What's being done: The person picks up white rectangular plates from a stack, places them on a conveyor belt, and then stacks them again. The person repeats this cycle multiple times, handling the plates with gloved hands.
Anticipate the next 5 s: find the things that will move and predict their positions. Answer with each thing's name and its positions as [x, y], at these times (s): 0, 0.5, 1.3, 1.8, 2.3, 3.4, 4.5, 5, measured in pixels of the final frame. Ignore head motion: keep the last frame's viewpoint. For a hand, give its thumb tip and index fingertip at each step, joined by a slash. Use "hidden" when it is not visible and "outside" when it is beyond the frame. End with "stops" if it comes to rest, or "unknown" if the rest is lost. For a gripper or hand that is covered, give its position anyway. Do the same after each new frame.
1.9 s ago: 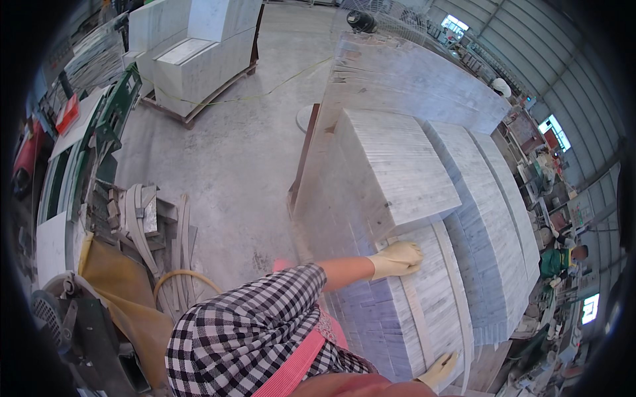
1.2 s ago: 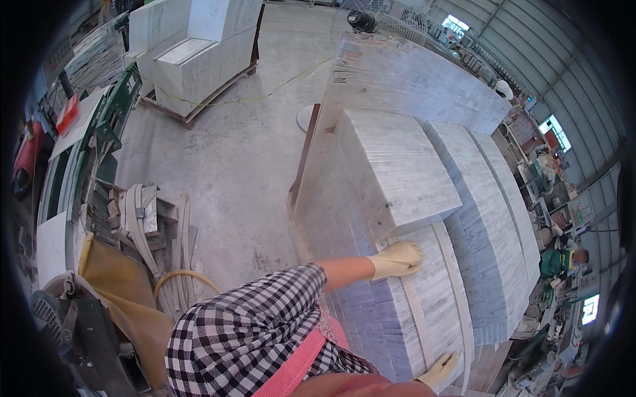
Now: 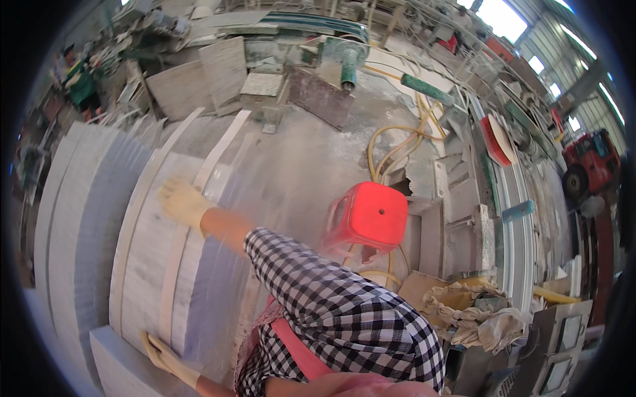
left hand: [148, 336]/[142, 333] [147, 293]/[138, 286] [302, 121]/[299, 131] [293, 88]/[299, 97] [281, 66]/[285, 68] [211, 114]/[212, 120] [200, 67]/[201, 72] [230, 26]/[232, 28]
right hand: [166, 211]/[167, 201] [198, 229]/[202, 223] [381, 225]/[379, 230] [375, 180]/[375, 186] [355, 134]/[357, 134] [311, 83]/[310, 89] [283, 77]/[286, 84] [295, 72]/[292, 77]

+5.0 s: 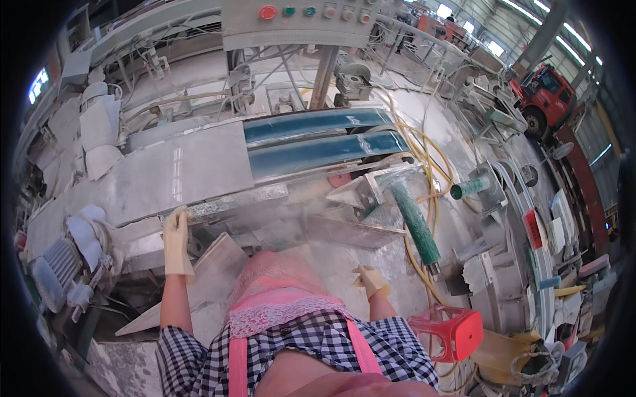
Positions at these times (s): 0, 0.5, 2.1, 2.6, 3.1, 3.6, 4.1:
bunch of white rectangular marble plates: hidden [229, 161] [238, 141] [225, 137] [228, 139] [213, 142] [207, 144]
left hand: [183, 213]/[185, 210] [185, 185]/[178, 174] [186, 188]/[183, 176] [225, 162]/[206, 147] [227, 162]/[209, 146] [192, 149]/[194, 149] [206, 152]/[199, 147]
right hand: [360, 267]/[354, 271] [312, 174]/[316, 171] [246, 163]/[248, 157] [232, 166]/[232, 161] [236, 166]/[233, 160] [231, 166]/[226, 165] [213, 171]/[218, 168]

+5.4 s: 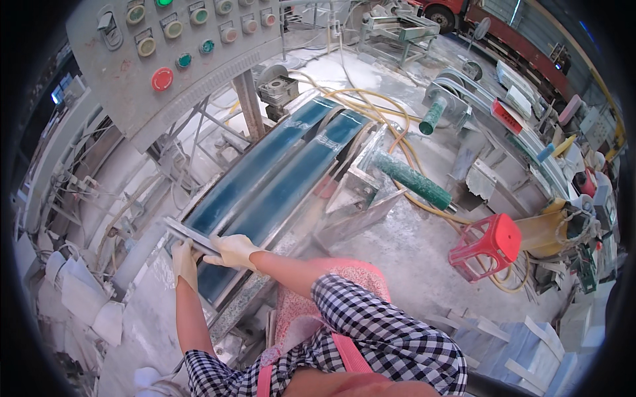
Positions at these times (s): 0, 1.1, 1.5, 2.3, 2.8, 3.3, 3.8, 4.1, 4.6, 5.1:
bunch of white rectangular marble plates: [193, 237] [194, 233] [199, 231] [200, 225] [201, 223] [203, 223] [203, 221] [210, 221] [219, 246] [217, 258]
left hand: [188, 240]/[192, 237] [160, 272]/[161, 269] [193, 235]/[197, 231] [179, 290]/[159, 281] [149, 287]/[148, 281] [194, 228]/[201, 228] [178, 250]/[170, 243] [181, 222]/[184, 199] [200, 265]/[190, 248] [184, 278]/[181, 271]
right hand: [210, 256]/[217, 245] [217, 250]/[221, 241] [217, 248]/[224, 236] [223, 245]/[229, 230] [222, 243]/[229, 229] [221, 249]/[233, 228] [236, 246]/[235, 227] [237, 240]/[236, 227] [248, 249]/[236, 234] [254, 246]/[233, 220]

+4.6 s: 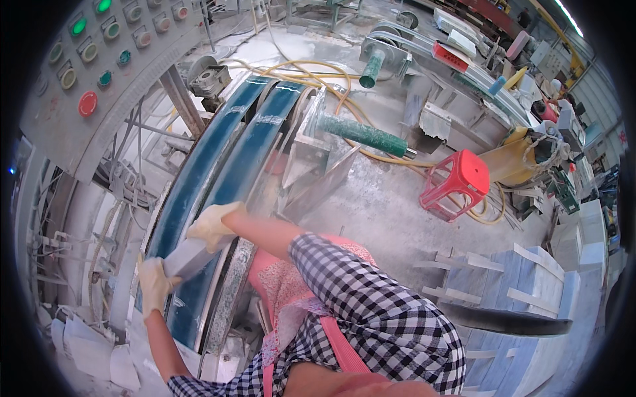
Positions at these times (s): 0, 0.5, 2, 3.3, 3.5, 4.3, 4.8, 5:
bunch of white rectangular marble plates: [187, 257] [189, 269] [197, 252] [473, 244] [492, 233] [547, 212] [574, 248] [576, 247]
left hand: [177, 282]/[163, 269] [167, 300]/[163, 293] [191, 293]/[171, 289] [453, 222]/[444, 217] [477, 201]/[468, 195] [531, 182]/[527, 189] [567, 217]/[561, 224] [571, 220]/[565, 228]
right hand: [214, 252]/[199, 240] [219, 247]/[191, 227] [227, 237]/[220, 212] [494, 261]/[486, 261] [511, 257]/[506, 257] [566, 230]/[563, 243] [585, 272]/[579, 283] [588, 268]/[581, 280]

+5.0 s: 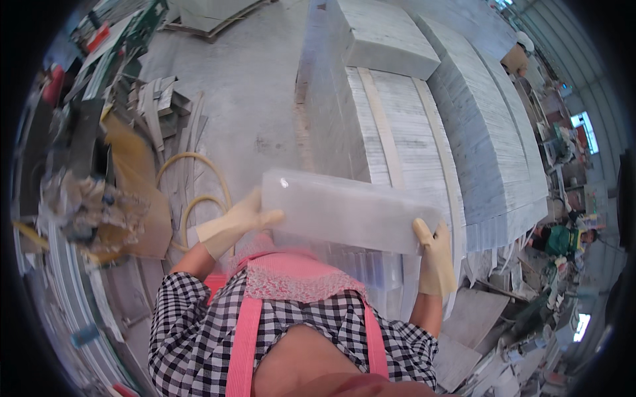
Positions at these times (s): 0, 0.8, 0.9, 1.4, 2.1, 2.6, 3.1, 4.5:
bunch of white rectangular marble plates: [350, 211] [383, 72] [386, 72] [384, 80] [394, 90] [389, 87] [384, 84] [380, 79]
left hand: [284, 213]/[285, 188] [338, 79]/[333, 65] [342, 77]/[336, 68] [347, 88]/[341, 75] [353, 101]/[319, 71] [359, 92]/[320, 65] [356, 91]/[316, 64] [343, 90]/[316, 67]
right hand: [418, 220]/[417, 211] [427, 87]/[427, 73] [427, 86]/[424, 70] [423, 91]/[420, 77] [440, 88]/[429, 85] [439, 81]/[431, 96] [434, 84]/[433, 90] [430, 79]/[425, 85]

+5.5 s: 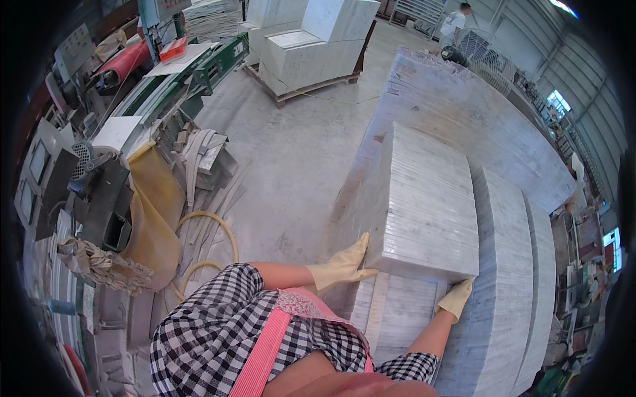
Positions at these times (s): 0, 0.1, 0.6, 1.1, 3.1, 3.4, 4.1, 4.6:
right hand: [474, 278]/[468, 273] [474, 277]/[468, 273] [467, 276]/[463, 273] [474, 277]/[463, 272] [468, 279]/[461, 275] [455, 288]/[469, 276] [473, 279]/[463, 277] [469, 280]/[463, 277]

